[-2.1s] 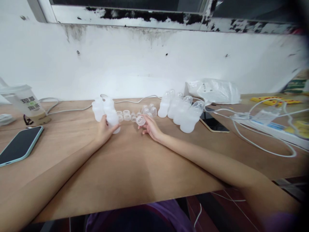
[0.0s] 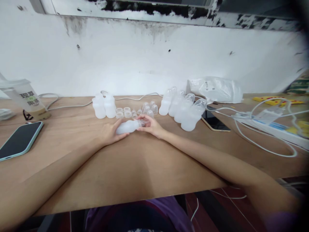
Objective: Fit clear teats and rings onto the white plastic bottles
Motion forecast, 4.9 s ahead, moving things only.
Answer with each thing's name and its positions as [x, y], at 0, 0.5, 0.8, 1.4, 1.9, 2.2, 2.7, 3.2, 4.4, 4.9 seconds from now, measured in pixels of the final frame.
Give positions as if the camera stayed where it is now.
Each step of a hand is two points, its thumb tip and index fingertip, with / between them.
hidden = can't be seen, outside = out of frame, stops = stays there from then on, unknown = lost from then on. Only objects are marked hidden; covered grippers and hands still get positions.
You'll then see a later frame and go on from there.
clear ring with teat: [141, 124] [141, 124] [141, 125] [139, 125] [139, 125] [139, 125] [138, 124] [139, 124] [132, 113] [133, 113]
white plastic bottle: [127, 127] [126, 126] [127, 127] [126, 127] [126, 126] [127, 127] [127, 126] [129, 125] [123, 119] [123, 120]
clear dome cap: [150, 114] [150, 114] [150, 114] [150, 114] [150, 114] [150, 114] [150, 114] [150, 114] [143, 120] [142, 118]
left hand: [128, 134]/[126, 121] [128, 132]/[127, 122] [129, 132]/[128, 122] [128, 132]/[126, 120] [128, 132]/[126, 120] [128, 133]/[127, 121] [127, 131]/[128, 119] [126, 130]/[129, 119] [125, 125]/[120, 116] [125, 126]/[119, 116]
right hand: [138, 130]/[137, 121] [138, 131]/[134, 121] [137, 130]/[134, 122] [137, 130]/[136, 120] [136, 130]/[135, 120] [136, 127]/[138, 127] [136, 127]/[137, 125] [137, 120]/[137, 127] [140, 122]/[142, 117] [142, 119]/[141, 115]

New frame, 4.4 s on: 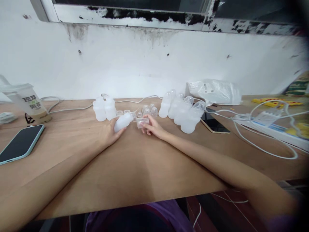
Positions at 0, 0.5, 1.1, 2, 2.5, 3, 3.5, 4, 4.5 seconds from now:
clear ring with teat: [132, 115] [133, 116] [135, 119] [137, 121] [138, 124] [139, 128] [139, 117] [159, 112] [170, 102]
white plastic bottle: [123, 122] [123, 122] [125, 124] [126, 125] [128, 127] [128, 132] [130, 128] [156, 122] [167, 114]
clear dome cap: [142, 122] [142, 120] [144, 120] [143, 121] [143, 123] [144, 127] [141, 115] [160, 108] [171, 98]
left hand: [125, 128]/[120, 118] [125, 128]/[120, 118] [127, 131]/[123, 120] [126, 131]/[124, 121] [127, 133]/[126, 122] [129, 138]/[129, 127] [134, 136]/[133, 126] [134, 140]/[134, 136] [134, 141]/[134, 136]
right hand: [140, 125]/[142, 120] [142, 122]/[141, 118] [142, 124]/[144, 116] [141, 126]/[140, 116] [139, 130]/[138, 119] [138, 135]/[137, 125] [134, 130]/[135, 118] [152, 116]/[159, 107] [163, 111]/[175, 102]

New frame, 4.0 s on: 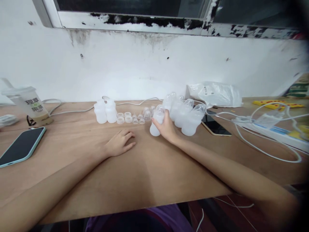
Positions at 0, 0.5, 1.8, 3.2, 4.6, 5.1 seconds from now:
clear ring with teat: [159, 115] [170, 105] hidden hidden hidden hidden
white plastic bottle: [156, 125] [167, 116] [170, 115] stops
clear dome cap: [160, 111] [171, 101] [172, 103] stops
clear screw ring: [128, 119] [128, 119] [128, 119] [128, 119] [130, 132] [127, 128]
clear teat: [141, 121] [141, 121] [141, 121] [141, 121] [140, 129] [142, 124]
left hand: [134, 143]/[135, 138] [134, 143]/[135, 139] [134, 143]/[136, 137] [134, 140]/[134, 127] [132, 135]/[132, 128] [130, 132]/[127, 124]
right hand: [152, 118]/[159, 110] [163, 114]/[175, 104] [151, 129]/[149, 129] [142, 127]/[140, 119] [140, 130]/[139, 126] [142, 126]/[141, 122]

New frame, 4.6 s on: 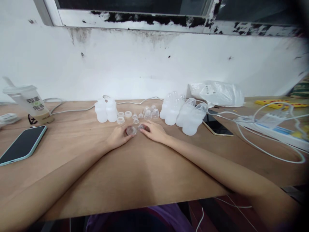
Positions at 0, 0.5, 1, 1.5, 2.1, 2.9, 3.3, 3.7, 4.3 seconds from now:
clear teat: [141, 128] [143, 123] [144, 120] [136, 127] [133, 130] [135, 131] [135, 134] stops
left hand: [133, 134]/[133, 127] [131, 131]/[128, 123] [130, 131]/[128, 124] [134, 134]/[133, 123] [134, 135]/[134, 126] [134, 135]/[136, 128] [132, 134]/[132, 132] stops
right hand: [141, 129]/[140, 125] [143, 125]/[142, 121] [146, 121]/[144, 116] [139, 131]/[137, 132] [138, 134]/[132, 135] [138, 133]/[135, 127] [137, 133]/[134, 130] [136, 133]/[134, 131] [137, 134]/[135, 133]

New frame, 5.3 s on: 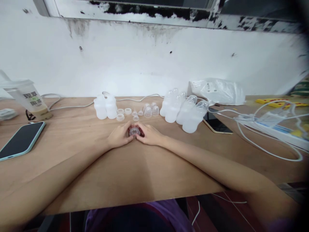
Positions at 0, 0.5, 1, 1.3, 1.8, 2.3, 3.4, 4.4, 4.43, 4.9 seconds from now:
clear screw ring: [135, 131] [135, 131] [134, 130] [134, 130] [134, 129] [134, 129] [135, 131] [143, 120] stops
clear teat: [135, 131] [135, 131] [134, 130] [134, 129] [134, 128] [134, 128] [135, 130] [143, 119] stops
white plastic bottle: [112, 108] [112, 108] [112, 108] [112, 108] [112, 108] [112, 108] [112, 108] [112, 108] [112, 108] [119, 120]
left hand: [134, 135]/[133, 131] [133, 135]/[134, 131] [133, 134]/[133, 130] [133, 133]/[132, 131] [132, 131]/[132, 129] [132, 131]/[132, 129] [132, 130]/[132, 128] [116, 108]/[111, 97] [116, 109]/[111, 97] [124, 121]/[121, 105]
right hand: [136, 135]/[134, 129] [136, 135]/[134, 130] [137, 134]/[133, 129] [137, 133]/[134, 129] [137, 131]/[135, 127] [137, 132]/[136, 127] [136, 129]/[134, 128] [141, 121]/[139, 114] [141, 120]/[140, 114] [144, 118]/[144, 114]

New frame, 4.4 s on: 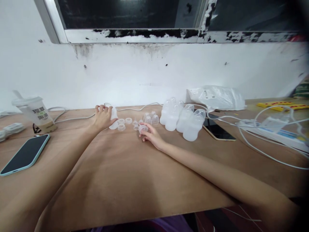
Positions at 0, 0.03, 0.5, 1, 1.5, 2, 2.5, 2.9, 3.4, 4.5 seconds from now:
clear screw ring: [143, 130] [143, 130] [144, 129] [143, 128] [144, 127] [142, 132] [142, 135] stops
clear teat: [143, 129] [143, 129] [144, 128] [144, 128] [146, 127] [145, 132] [145, 133] [145, 133] hidden [145, 135]
white plastic bottle: [113, 119] [113, 119] [119, 130] [127, 133] [130, 134] [130, 135] [131, 137] stops
left hand: [117, 119]/[112, 109] [117, 119]/[112, 109] [125, 132]/[121, 116] [133, 138]/[132, 131] [133, 140]/[130, 125] [131, 142]/[130, 129] [132, 143]/[132, 130] stops
right hand: [141, 131]/[139, 124] [141, 130]/[140, 124] [144, 128]/[144, 124] [144, 128]/[145, 127] [144, 129]/[146, 124] [140, 139]/[143, 130] [141, 131]/[140, 135] [140, 136]/[140, 132] [140, 135]/[141, 138] [139, 139]/[139, 135]

